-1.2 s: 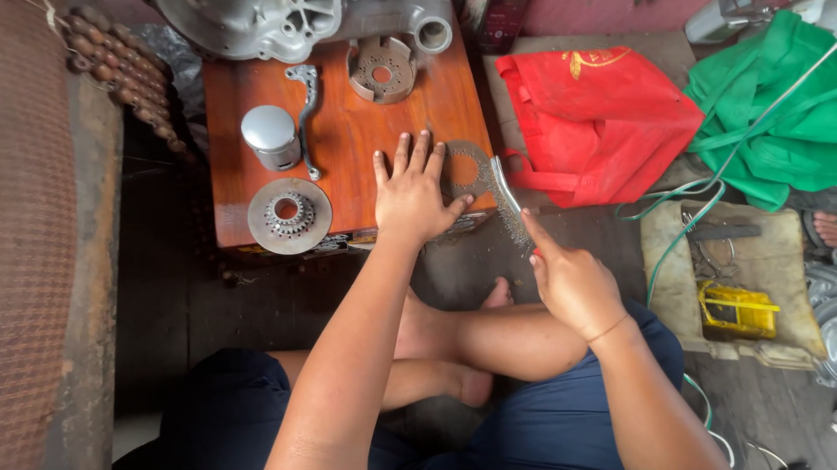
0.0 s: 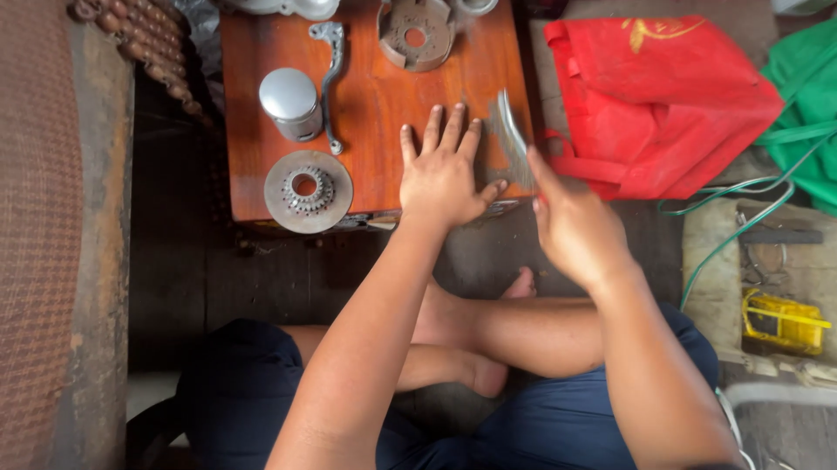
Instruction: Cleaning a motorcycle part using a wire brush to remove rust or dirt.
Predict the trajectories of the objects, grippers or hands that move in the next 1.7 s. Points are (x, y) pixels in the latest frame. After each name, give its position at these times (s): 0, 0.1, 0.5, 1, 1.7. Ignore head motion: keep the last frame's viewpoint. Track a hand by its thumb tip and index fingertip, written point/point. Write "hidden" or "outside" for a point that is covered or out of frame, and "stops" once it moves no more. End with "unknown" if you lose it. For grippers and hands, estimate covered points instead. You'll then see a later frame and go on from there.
wire brush with red handle: (515, 141) (501, 102) (523, 155) (500, 120) (519, 165)
left hand: (501, 186)/(474, 122) (499, 183)/(473, 122) (501, 181)/(474, 119) (497, 181)/(472, 120) (485, 178)/(478, 122)
right hand: (542, 207)/(533, 153) (525, 166)/(517, 111) (550, 223)/(537, 168) (526, 184)/(517, 128) (551, 235)/(535, 177)

